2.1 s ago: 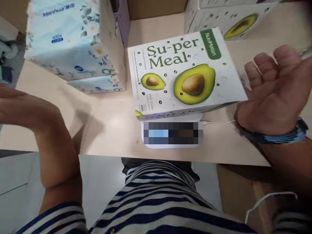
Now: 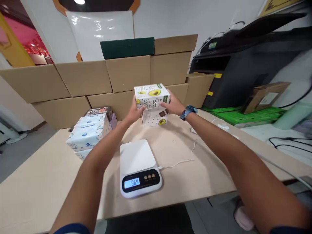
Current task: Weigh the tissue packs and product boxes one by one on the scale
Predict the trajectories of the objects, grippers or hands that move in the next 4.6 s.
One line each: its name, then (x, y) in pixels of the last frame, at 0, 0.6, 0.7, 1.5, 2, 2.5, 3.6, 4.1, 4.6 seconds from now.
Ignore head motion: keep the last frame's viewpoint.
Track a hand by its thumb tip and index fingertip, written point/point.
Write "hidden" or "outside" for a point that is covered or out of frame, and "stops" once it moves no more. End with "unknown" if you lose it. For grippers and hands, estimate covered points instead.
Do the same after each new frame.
white avocado Super Meal box: (152, 97) (156, 104) stops
light blue Manhua tissue pack: (87, 137) (87, 137) (87, 137) (94, 134) (140, 149) (145, 146) (145, 146) (141, 148) (167, 123)
left hand: (147, 104)/(140, 93) (146, 111)/(140, 105) (132, 135)/(126, 113) (89, 166)/(80, 138) (124, 186)/(116, 151) (115, 171)/(117, 148) (116, 162)/(122, 150) (127, 178)/(130, 149) (142, 109)/(139, 100)
right hand: (156, 103)/(164, 87) (164, 111)/(172, 94) (163, 133)/(168, 112) (95, 144)/(101, 123) (170, 139)/(159, 134) (168, 138)/(156, 140) (168, 138)/(161, 141) (156, 166)/(149, 153) (187, 121)/(185, 107)

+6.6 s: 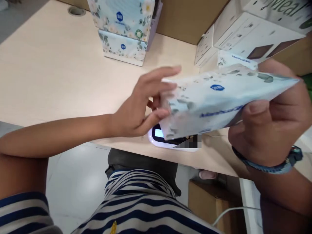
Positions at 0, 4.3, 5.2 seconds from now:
light blue Manhua tissue pack: (222, 101) (199, 86) (198, 86)
left hand: (166, 115)/(181, 98) (142, 118)/(155, 58) (144, 122)/(155, 59)
right hand: (246, 116)/(263, 68) (216, 121)/(261, 66) (212, 126)/(246, 66)

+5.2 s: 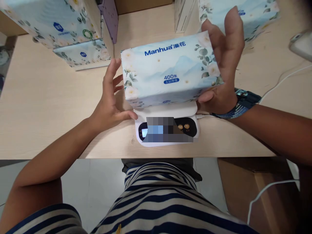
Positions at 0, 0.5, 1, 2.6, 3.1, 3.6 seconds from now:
light blue Manhua tissue pack: (171, 70) (171, 69) (169, 69) hidden hidden outside
left hand: (129, 128)/(111, 61) (130, 128)/(112, 62) (113, 121)/(102, 60) unknown
right hand: (199, 112)/(222, 19) (199, 110)/(235, 19) (236, 95)/outside unknown

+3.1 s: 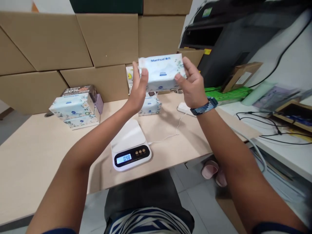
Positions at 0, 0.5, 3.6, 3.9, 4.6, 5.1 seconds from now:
light blue Manhua tissue pack: (162, 72) (148, 97) (143, 106) stops
light blue Manhua tissue pack: (73, 106) (73, 106) (131, 129) (135, 126) (133, 127) (132, 126)
right hand: (169, 83)/(173, 64) (152, 102)/(150, 91) (144, 139)/(147, 118) (144, 139)/(146, 118) (141, 143)/(143, 120) (146, 140)/(143, 128)

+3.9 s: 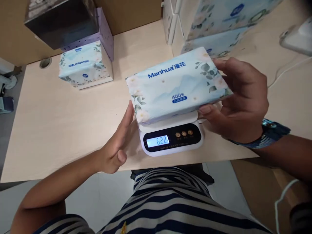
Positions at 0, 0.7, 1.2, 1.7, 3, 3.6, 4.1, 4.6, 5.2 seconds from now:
light blue Manhua tissue pack: (176, 86) (172, 90) (172, 88) (172, 88) (172, 88) (172, 88) hidden (214, 62) (212, 65)
left hand: (126, 163)/(131, 105) (121, 154)/(124, 103) (104, 153)/(112, 101) (127, 141)/(109, 96) (124, 141)/(105, 94) (81, 132)/(91, 92) unknown
right hand: (193, 115)/(226, 65) (186, 122)/(215, 73) (206, 124)/(203, 93) (203, 127)/(203, 100) (269, 87)/(247, 39) (281, 60)/(236, 47) unknown

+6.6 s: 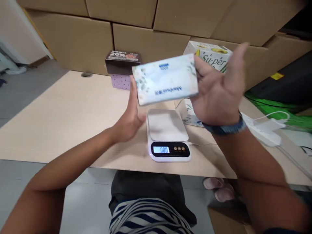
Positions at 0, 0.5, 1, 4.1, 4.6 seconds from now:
light blue Manhua tissue pack: (166, 79) (173, 119) (179, 120) (181, 116) (181, 116)
left hand: (144, 117)/(139, 77) (156, 130)/(158, 108) (151, 122)/(156, 111) (141, 111)/(151, 119) (143, 107)/(153, 112)
right hand: (235, 51)/(168, 66) (211, 132)/(209, 108) (192, 138)/(202, 113) (222, 125)/(195, 132) unknown

